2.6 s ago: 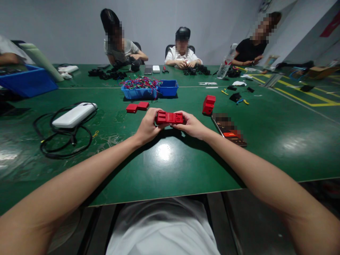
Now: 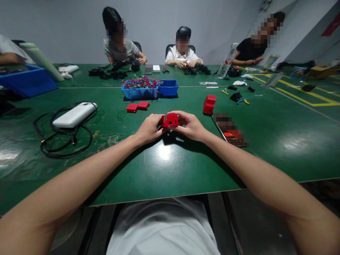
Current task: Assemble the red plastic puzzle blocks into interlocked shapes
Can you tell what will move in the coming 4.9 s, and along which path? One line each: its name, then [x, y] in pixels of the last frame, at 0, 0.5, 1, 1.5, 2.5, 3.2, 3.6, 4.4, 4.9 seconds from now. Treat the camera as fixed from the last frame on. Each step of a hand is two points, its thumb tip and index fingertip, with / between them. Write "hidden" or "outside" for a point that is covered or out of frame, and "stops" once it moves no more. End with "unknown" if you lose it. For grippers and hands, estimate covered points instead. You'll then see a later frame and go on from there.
left hand: [168, 127]/[167, 120] [171, 129]/[168, 125] [172, 132]/[171, 123] [170, 128]/[170, 119] [167, 126]/[167, 118] [169, 124]/[161, 108] [165, 123]/[163, 109] [170, 120]/[167, 125] [169, 119]/[167, 125]
right hand: [170, 129]/[167, 115] [171, 122]/[169, 110] [174, 123]/[168, 106] [171, 123]/[171, 114] [172, 124]/[172, 117] [170, 130]/[170, 117] [169, 135]/[168, 124] [171, 123]/[171, 124] [171, 122]/[170, 122]

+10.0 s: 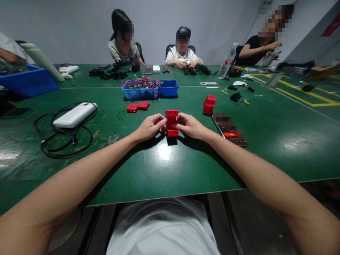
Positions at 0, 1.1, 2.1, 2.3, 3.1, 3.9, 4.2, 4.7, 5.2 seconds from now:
left hand: [169, 121]/[166, 125] [168, 125]/[169, 121] [173, 138]/[168, 109] [173, 143]/[170, 106] [169, 124]/[164, 114] [166, 115]/[162, 115] [170, 123]/[164, 117] [160, 115]/[158, 108] [149, 117]/[143, 106]
right hand: [171, 127]/[175, 123] [171, 128]/[169, 124] [171, 121]/[175, 124] [171, 122]/[175, 125] [172, 118]/[169, 117] [173, 119]/[172, 123] [170, 129]/[170, 119] [171, 133]/[169, 119] [171, 133]/[169, 120]

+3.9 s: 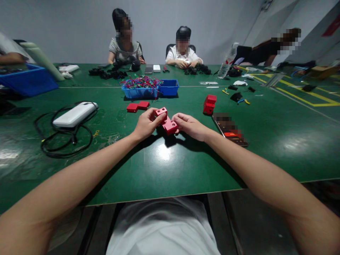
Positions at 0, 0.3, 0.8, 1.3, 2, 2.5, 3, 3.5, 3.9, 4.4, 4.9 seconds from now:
U-shaped red plastic block: [166, 121] [169, 127] [171, 129] [171, 129] [171, 126] [171, 126] [171, 126] [171, 126] [170, 126] [170, 126] [168, 125]
flat red plastic block: [132, 108] [132, 108] [132, 108] hidden hidden [158, 119] [159, 121] [162, 123] hidden hidden hidden
left hand: [166, 115]/[163, 114] [171, 123]/[165, 116] [160, 114]/[159, 108] [149, 116]/[143, 105] [151, 118]/[142, 114] [161, 121]/[162, 116] [162, 120]/[160, 117] [167, 126]/[167, 112] [169, 130]/[168, 112] [170, 146]/[171, 107] [170, 140]/[169, 111]
right hand: [173, 118]/[173, 123] [170, 129]/[170, 118] [171, 133]/[169, 119] [171, 133]/[170, 119] [170, 129]/[171, 117] stops

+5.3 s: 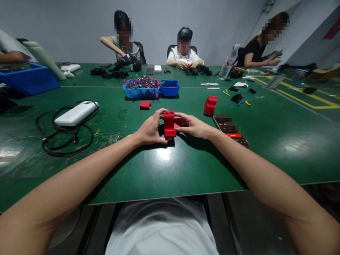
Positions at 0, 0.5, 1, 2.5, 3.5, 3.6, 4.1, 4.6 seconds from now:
flat red plastic block: [178, 125] [177, 122] [178, 119] [179, 118] [178, 116] [178, 115] [178, 118] [180, 120]
right hand: [175, 131]/[168, 115] [175, 128]/[175, 115] [178, 110]/[179, 115] [180, 120]/[181, 115] [177, 124]/[178, 111] [176, 123]/[178, 112] [176, 112]/[178, 115] [176, 127]/[177, 118]

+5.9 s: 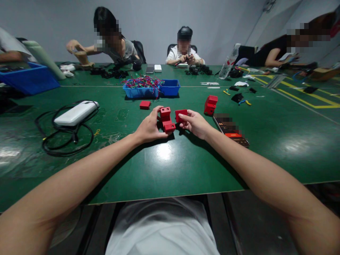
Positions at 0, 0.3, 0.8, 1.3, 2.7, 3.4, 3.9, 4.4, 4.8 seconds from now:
right hand: [176, 115]/[180, 114] [179, 116]/[181, 114] [179, 115]/[179, 112] [184, 104]/[184, 115] [187, 105]/[182, 116] [178, 118]/[178, 112] [177, 123]/[172, 114] [174, 120]/[175, 115] [175, 114]/[175, 117]

